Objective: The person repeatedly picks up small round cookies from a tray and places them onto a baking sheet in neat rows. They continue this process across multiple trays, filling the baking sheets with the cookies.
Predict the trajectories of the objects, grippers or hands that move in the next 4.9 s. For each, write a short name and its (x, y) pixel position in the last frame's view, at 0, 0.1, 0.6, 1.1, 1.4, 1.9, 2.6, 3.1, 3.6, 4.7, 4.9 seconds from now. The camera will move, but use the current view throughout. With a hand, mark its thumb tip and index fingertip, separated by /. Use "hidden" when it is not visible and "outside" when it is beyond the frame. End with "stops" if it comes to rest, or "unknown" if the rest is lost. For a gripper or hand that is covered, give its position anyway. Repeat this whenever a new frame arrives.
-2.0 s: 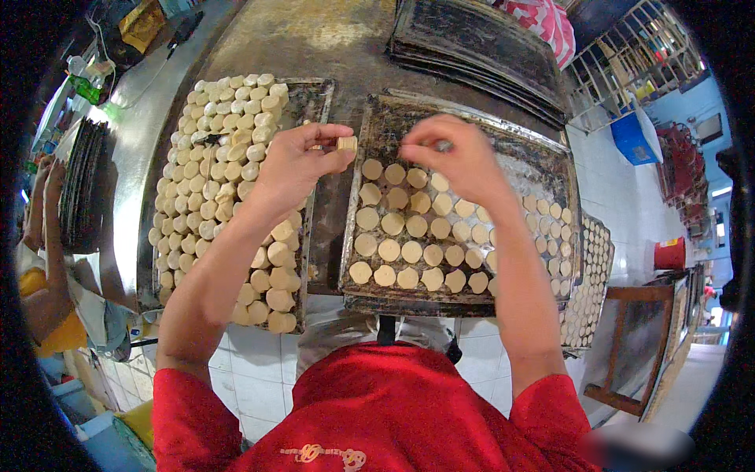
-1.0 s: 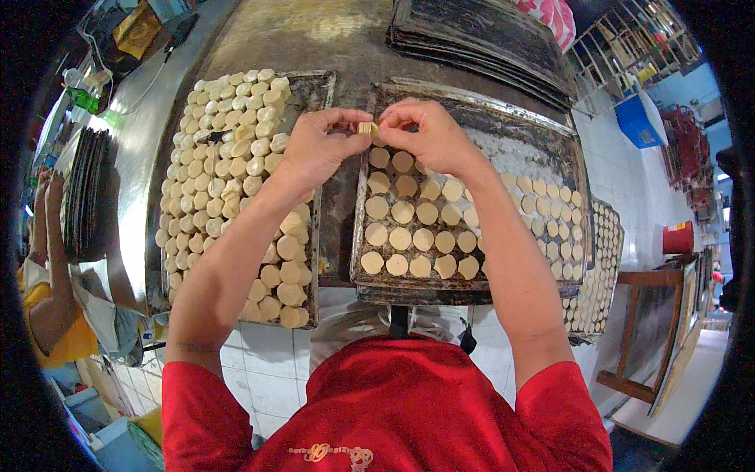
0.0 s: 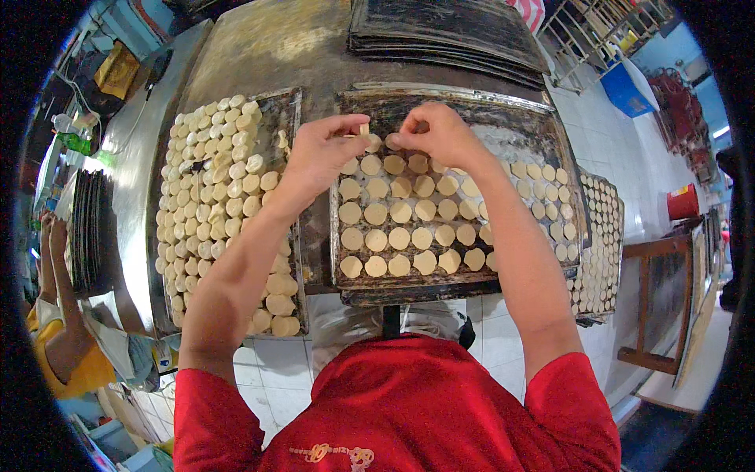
first stack of round cookies: (365, 129) (380, 129) (392, 129) (402, 125) (406, 126) (431, 123) hidden hidden hidden hidden hidden
second stack of round cookies: (250, 111) (250, 111) (250, 111) (250, 111) (250, 111) (250, 111) (250, 111) (250, 111) (265, 105) (492, 139) (502, 128)
left hand: (365, 140)/(361, 122) (381, 134)/(372, 125) (391, 140)/(381, 138) (401, 135)/(393, 136) (406, 132)/(400, 135) (432, 132)/(425, 132) (471, 135)/(467, 127) (424, 102)/(423, 95) (263, 114)/(266, 97) (482, 133)/(481, 128) (499, 134)/(495, 125)
right hand: (397, 140)/(405, 138) (388, 138)/(394, 139) (424, 140)/(432, 136) (413, 132)/(417, 130) (429, 132)/(436, 130) (451, 136)/(459, 134) (491, 133)/(495, 135) (493, 140)/(506, 141) (493, 137)/(501, 136) (507, 146)/(509, 145) (515, 142)/(516, 141)

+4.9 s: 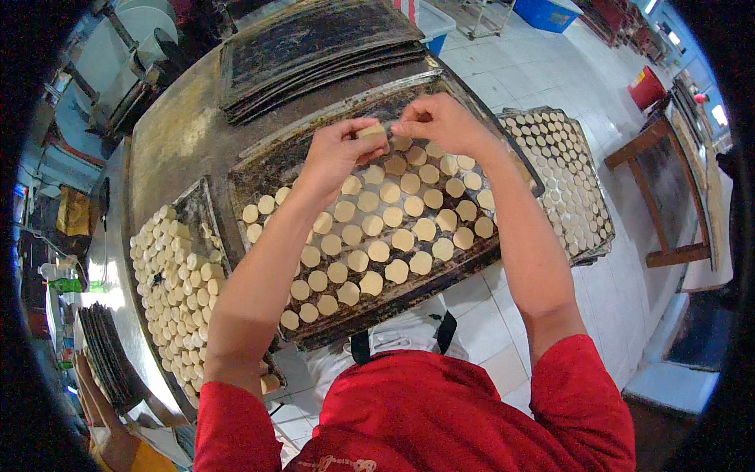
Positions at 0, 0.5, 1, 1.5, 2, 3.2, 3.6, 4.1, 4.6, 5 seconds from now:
second stack of round cookies: (370, 132) (400, 122) (413, 119) (422, 112) (263, 166) (198, 241) (205, 229) (214, 226) (211, 226) (225, 217)
left hand: (379, 136)/(378, 127) (406, 129)/(402, 117) (420, 125)/(416, 114) (431, 122)/(426, 107) (287, 170)/(282, 152) (230, 229)/(228, 214) (236, 215)/(238, 202) (239, 212)/(242, 200) (234, 214)/(235, 199) (254, 204)/(253, 188)
right hand: (404, 133)/(409, 129) (419, 122)/(424, 121) (446, 118)/(450, 116) (468, 115)/(473, 111) (306, 138)/(313, 131) (239, 215)/(247, 208) (242, 214)/(251, 207) (251, 204)/(259, 201) (269, 196)/(278, 190) (256, 198)/(271, 194)

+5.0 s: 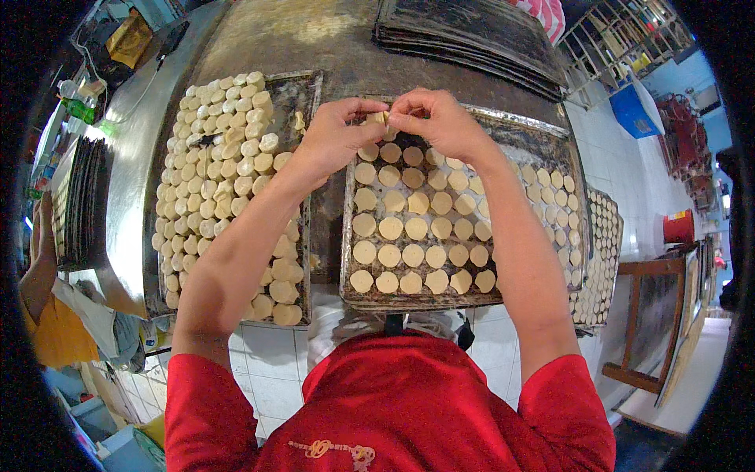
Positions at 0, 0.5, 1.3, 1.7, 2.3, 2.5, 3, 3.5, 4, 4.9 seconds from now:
second stack of round cookies: (375, 119) (391, 119) (426, 126) (441, 123) (464, 126) (466, 131) (463, 141) (484, 135) (503, 130) (523, 143)
left hand: (384, 127)/(383, 111) (396, 131)/(396, 114) (427, 123)/(426, 116) (444, 132)/(440, 117) (467, 133)/(466, 123) (470, 124)/(472, 122) (475, 129)/(472, 134) (498, 142)/(497, 133) (502, 138)/(493, 133) (523, 139)/(519, 147)
right hand: (389, 123)/(399, 128) (407, 127)/(413, 127) (439, 128)/(445, 130) (452, 132)/(456, 133) (476, 137)/(474, 136) (488, 139)/(490, 140) (495, 141)/(498, 138) (503, 141)/(511, 143) (509, 139)/(509, 138) (540, 157)/(542, 156)

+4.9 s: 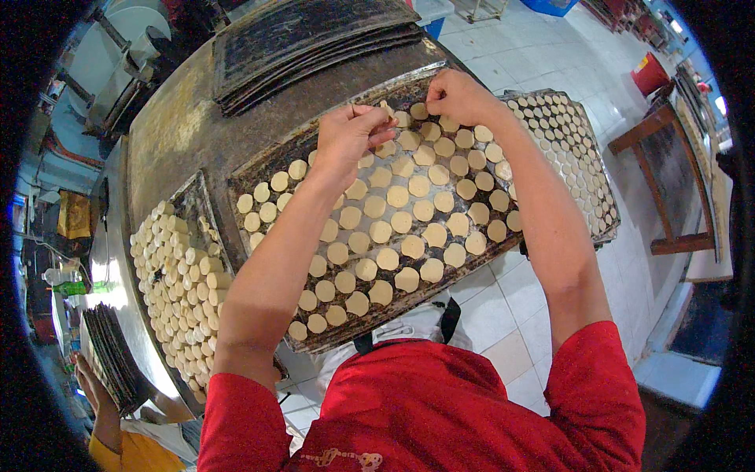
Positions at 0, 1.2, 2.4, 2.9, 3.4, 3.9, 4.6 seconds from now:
left hand: (383, 110)/(386, 119) (427, 82)/(427, 87) (343, 117)/(339, 104) (189, 226)/(187, 215) (202, 205)/(199, 189) (213, 210)/(212, 190) (214, 205)/(212, 186)
right hand: (426, 108)/(431, 104) (458, 88)/(461, 89) (466, 93)/(470, 90) (371, 96)/(376, 89) (232, 226)/(243, 211) (231, 434)/(230, 419) (212, 209)/(224, 196)

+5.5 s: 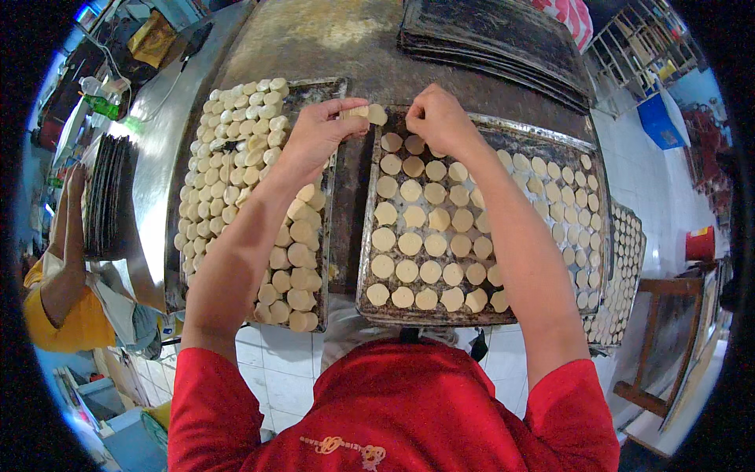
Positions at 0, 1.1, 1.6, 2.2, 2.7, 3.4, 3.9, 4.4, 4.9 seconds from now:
third stack of round cookies: (360, 113) (374, 116) (390, 113) (390, 114) (382, 113) (378, 112) (407, 110) (435, 112) (454, 120)
left hand: (365, 120)/(368, 107) (379, 119)/(379, 109) (397, 124)/(397, 106) (394, 119)/(393, 106) (388, 121)/(386, 106) (376, 112)/(377, 102) (413, 117)/(410, 104) (440, 121)/(438, 107) (456, 126)/(454, 113)
right hand: (407, 122)/(415, 122) (393, 122)/(396, 122) (411, 119)/(414, 115) (410, 119)/(418, 118) (416, 121)/(426, 111) (391, 117)/(394, 115) (418, 114)/(424, 115) (460, 125)/(462, 123) (471, 127)/(477, 127)

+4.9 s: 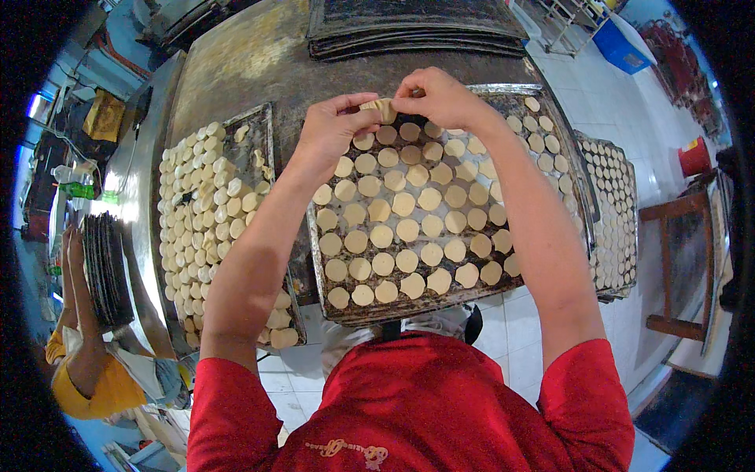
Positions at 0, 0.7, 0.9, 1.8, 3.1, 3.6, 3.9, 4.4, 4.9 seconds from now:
third stack of round cookies: (375, 109) (392, 101) (411, 99) (440, 91) (457, 88) (465, 87) (467, 88) (473, 91) (483, 89)
left hand: (377, 113)/(376, 101) (398, 108)/(395, 94) (415, 101)/(412, 90) (447, 99)/(443, 86) (450, 85)/(454, 90) (478, 93)/(469, 83) (469, 94)/(462, 79) (472, 97)/(464, 99) (483, 93)/(479, 98)
right hand: (396, 108)/(404, 106) (430, 105)/(439, 104) (421, 101)/(423, 102) (472, 101)/(476, 97) (473, 92)/(474, 94) (521, 67)/(516, 73) (492, 90)/(494, 92) (479, 94)/(479, 99) (492, 92)/(493, 97)

